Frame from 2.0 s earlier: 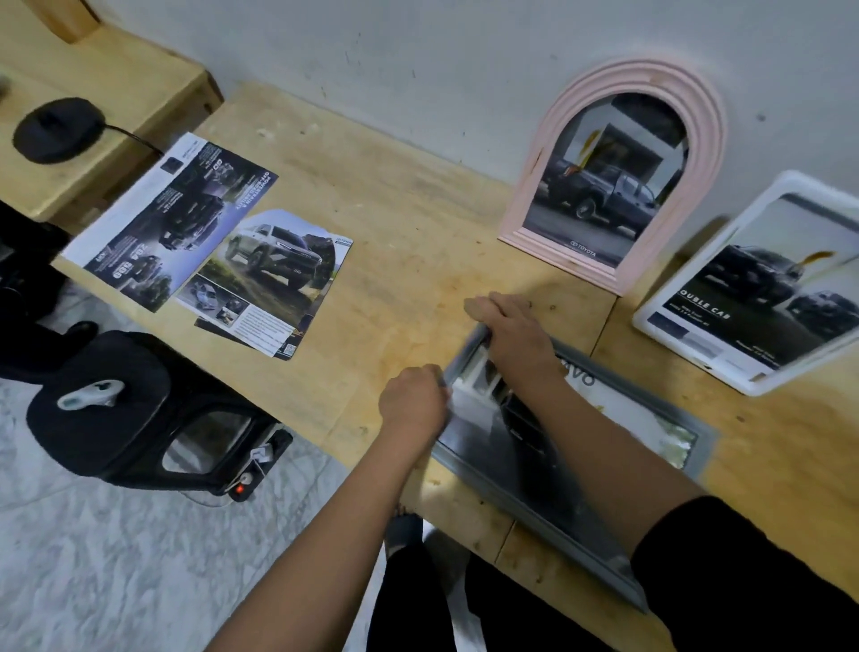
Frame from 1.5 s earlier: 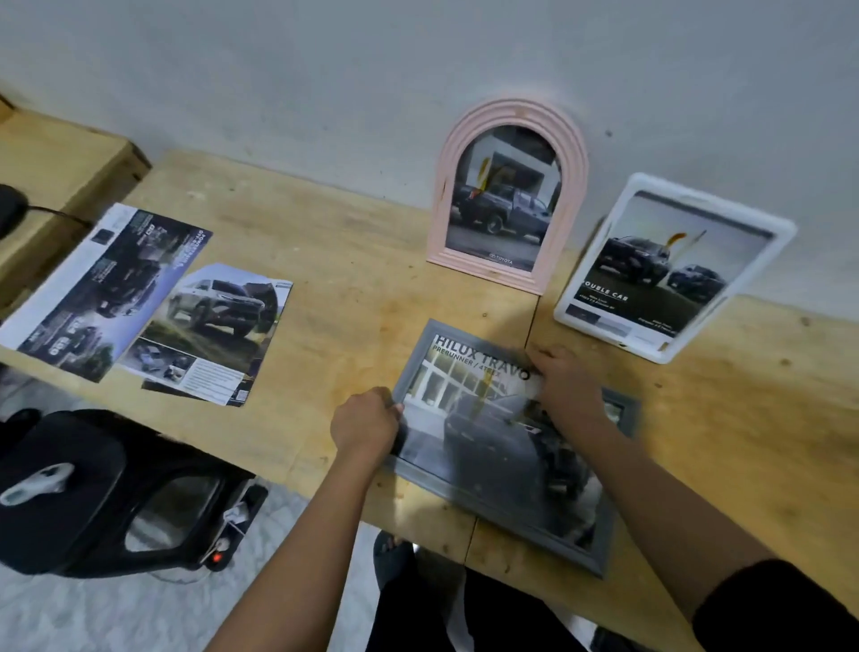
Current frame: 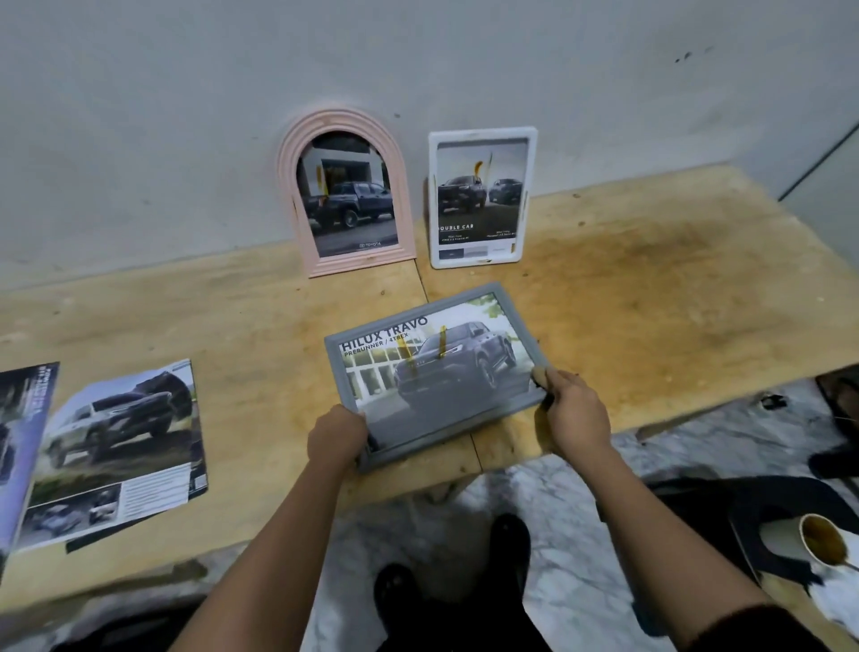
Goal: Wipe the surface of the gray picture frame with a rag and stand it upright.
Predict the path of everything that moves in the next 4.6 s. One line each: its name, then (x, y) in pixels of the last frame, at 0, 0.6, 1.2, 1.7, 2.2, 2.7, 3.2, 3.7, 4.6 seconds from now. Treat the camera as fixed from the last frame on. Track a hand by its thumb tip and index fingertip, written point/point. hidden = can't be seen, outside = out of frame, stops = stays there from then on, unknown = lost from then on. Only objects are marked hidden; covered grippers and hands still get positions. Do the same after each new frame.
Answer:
brown rag: hidden (767, 626) (767, 626) (767, 626) (767, 626) (497, 372) (508, 350) (481, 349) (440, 350)
left hand: (357, 411)/(346, 422) (358, 412)/(345, 424) (357, 410)/(350, 426) (359, 416)/(350, 423) (359, 419)/(345, 423) (353, 408)/(331, 380) stops
right hand: (560, 393)/(539, 375) (541, 420)/(541, 406) (473, 464)/(477, 439) (373, 507)/(370, 496) (374, 528)/(358, 529) (486, 334)/(499, 312) (479, 348)/(487, 318) (450, 349)/(455, 318) (414, 355)/(409, 330)

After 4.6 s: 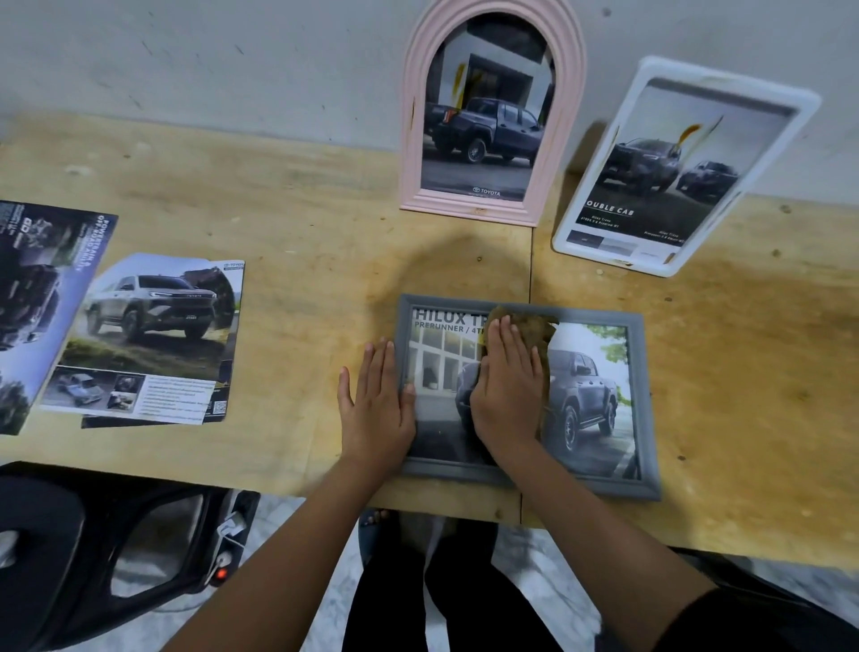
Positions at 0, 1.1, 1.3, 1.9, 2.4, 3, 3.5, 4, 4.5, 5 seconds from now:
gray picture frame: (526, 394) (524, 391) (521, 392) (521, 388) (524, 390) (524, 387) (519, 389) (514, 385) (491, 387) (256, 150)
brown rag: (521, 350) (459, 398) (478, 425) (573, 352) (457, 390) (480, 340) (549, 432) (736, 421) (729, 422) (729, 422)
left hand: (407, 384)/(386, 342) (406, 385)/(385, 338) (407, 385)/(386, 340) (407, 382)/(387, 339) (405, 388)/(387, 338) (409, 382)/(386, 338) (406, 383)/(386, 340) (398, 395)/(371, 366) (364, 401)/(358, 376) (104, 155)/(85, 132)
right hand: (493, 359)/(497, 320) (469, 405)/(442, 409) (487, 424)/(465, 437) (578, 358)/(564, 330) (463, 400)/(433, 395) (482, 345)/(457, 337) (552, 410)/(529, 418) (694, 420)/(691, 377) (582, 382)/(612, 358) (357, 159)/(368, 125)

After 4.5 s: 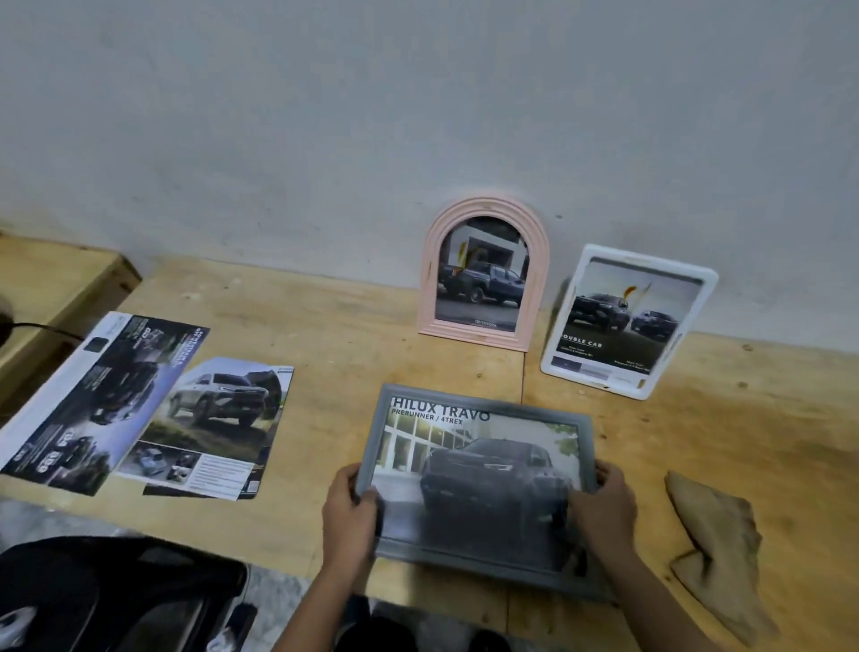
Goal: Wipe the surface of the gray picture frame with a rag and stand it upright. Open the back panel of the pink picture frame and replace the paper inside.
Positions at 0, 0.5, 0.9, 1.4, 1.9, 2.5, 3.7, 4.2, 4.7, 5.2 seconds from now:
gray picture frame: (483, 487) (314, 287) (319, 262) (315, 260) (307, 254) stops
pink arched picture frame: (481, 274) (481, 274) (481, 274) (482, 268) (496, 284) (462, 329) (487, 499) (489, 502) (491, 502) (488, 524)
dark truck print with white back: (481, 276) (481, 276) (481, 276) (481, 276) (474, 267) (448, 316) hidden hidden hidden (482, 542)
left hand: (370, 487)/(367, 464) (218, 291)/(210, 277) (236, 262)/(234, 254) (238, 267)/(232, 261) (420, 235)/(426, 244) (390, 257)/(411, 261) (403, 488)/(392, 453) (418, 552)/(385, 477) stops
right hand: (562, 486)/(591, 466) (385, 299)/(395, 277) (383, 268)/(386, 258) (386, 294)/(396, 271) (511, 313)/(533, 297) (506, 375)/(508, 374) (481, 493)/(473, 490) (403, 515)/(393, 465) (394, 475)/(375, 463) (403, 453)/(406, 434)

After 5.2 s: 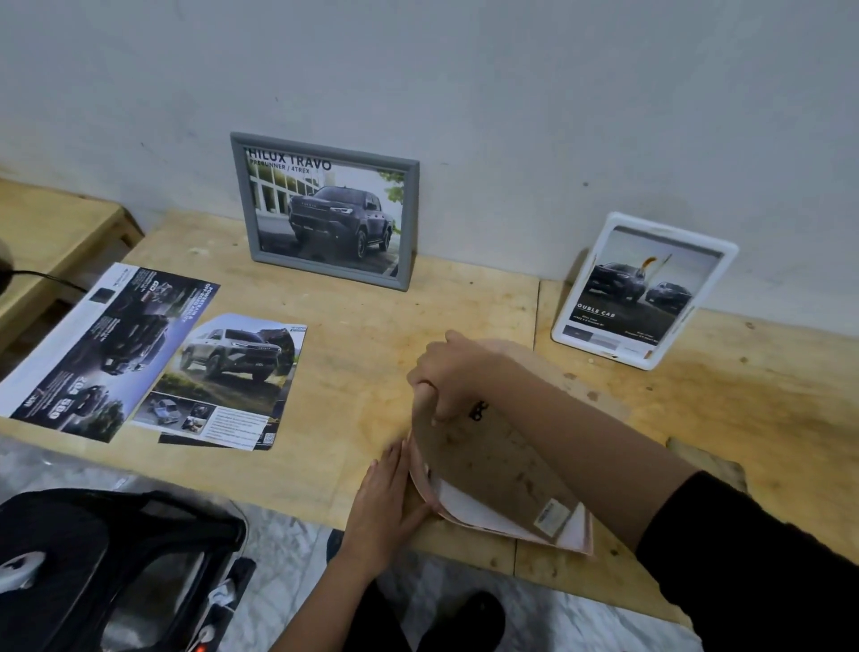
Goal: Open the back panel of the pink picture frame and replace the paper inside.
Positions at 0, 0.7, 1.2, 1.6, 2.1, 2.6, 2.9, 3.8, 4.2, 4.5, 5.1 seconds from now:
pink arched picture frame: (497, 484) (496, 456) (498, 457) (497, 456) (498, 460) (491, 452) stops
brown arched back panel: (510, 450) (776, 483) (797, 494) stops
dark truck print with white back: (483, 511) (483, 511) (483, 511) (521, 468) (519, 460) (572, 438) (507, 370) (118, 341) (135, 355) (125, 348) (125, 348)
arched silver truck print: (221, 380) (221, 380) (221, 380) (221, 380) (221, 380) (221, 380) (221, 380) (221, 380) (221, 380) (228, 379) (257, 376)
left hand: (439, 500)/(406, 436) (444, 495)/(409, 439) (444, 495)/(408, 438) (442, 493)/(408, 435) (445, 492)/(408, 433) (430, 481)/(409, 433) (424, 435)/(440, 422) (28, 361)/(29, 349) (49, 362)/(46, 338) (180, 361)/(182, 333) (209, 332)/(198, 339)
right hand: (425, 410)/(428, 393) (840, 593)/(827, 568) (747, 538)/(738, 555) (566, 467)/(576, 471) (559, 465)/(569, 464) (613, 454)/(611, 444) (512, 441)/(518, 409) (154, 376)/(158, 373) (154, 350)/(159, 358) (270, 355)/(281, 354) (293, 365)/(298, 372)

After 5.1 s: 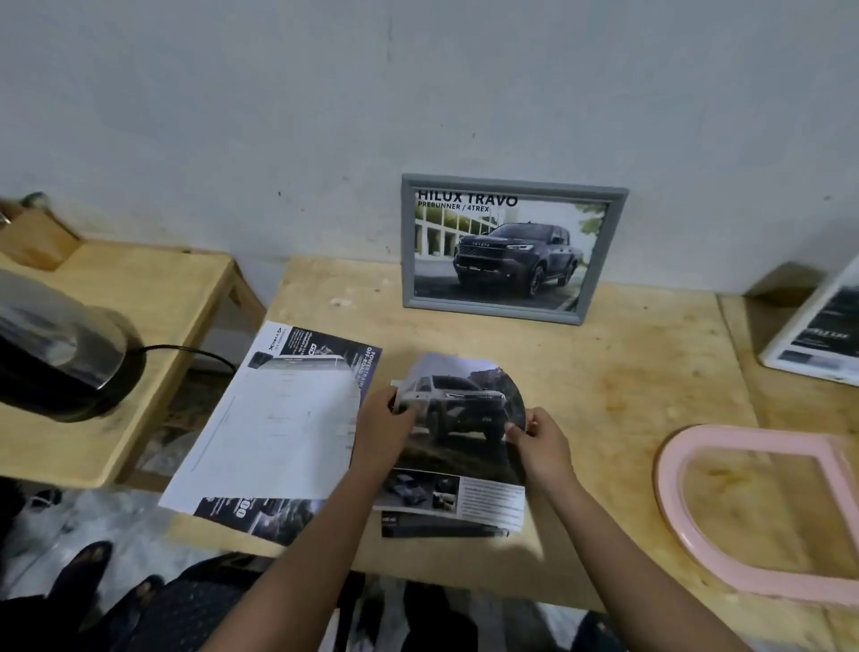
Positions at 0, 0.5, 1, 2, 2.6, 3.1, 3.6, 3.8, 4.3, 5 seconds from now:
brown arched back panel: outside outside outside outside outside outside (832, 516) (774, 510) (758, 508) (746, 505)
arched silver truck print: (454, 441) (695, 370) (731, 499) (678, 495) (600, 496) (600, 496) (600, 496) hidden hidden hidden
left hand: (417, 404)/(413, 415) (637, 362)/(637, 384) (725, 467)/(726, 471) (753, 504)/(715, 455) outside outside (797, 495)/(769, 481) (718, 507)/(695, 475) (700, 509)/(668, 470) (749, 572)/(700, 468)
right hand: (509, 429)/(520, 437) (829, 374)/(832, 371) (841, 617)/(808, 595) (813, 559)/(790, 514) outside outside outside outside outside (810, 573)/(780, 482)

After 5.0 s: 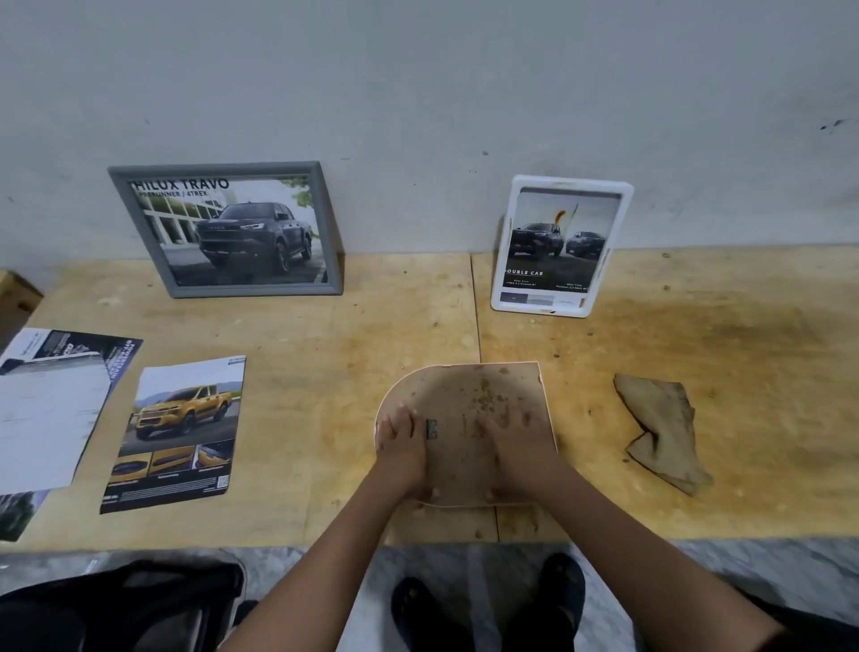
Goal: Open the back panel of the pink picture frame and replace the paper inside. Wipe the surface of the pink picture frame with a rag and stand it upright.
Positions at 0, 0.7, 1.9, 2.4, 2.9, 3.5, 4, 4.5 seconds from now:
brown rag: (662, 430) (662, 430) (662, 430) (662, 430) (662, 430) (654, 405) (603, 404) (537, 359)
pink arched picture frame: (467, 434) (467, 434) (483, 403) (494, 404) (488, 427) (481, 427) stops
brown arched back panel: (467, 434) (468, 435) (483, 403) hidden hidden hidden hidden hidden
arched silver truck print: hidden hidden hidden (484, 394) (482, 421) (469, 425) (475, 429) (484, 432)
left hand: (439, 489)/(413, 406) (439, 491)/(414, 408) (395, 407)/(384, 387) (390, 402)/(391, 387) (403, 442)/(407, 416) (398, 450)/(390, 424) stops
right hand: (489, 481)/(478, 407) (492, 479)/(477, 405) (554, 424)/(563, 404) (585, 412)/(582, 399) (574, 448)/(567, 418) (640, 431)/(653, 412) (622, 385)/(604, 384) (531, 390)/(523, 355)

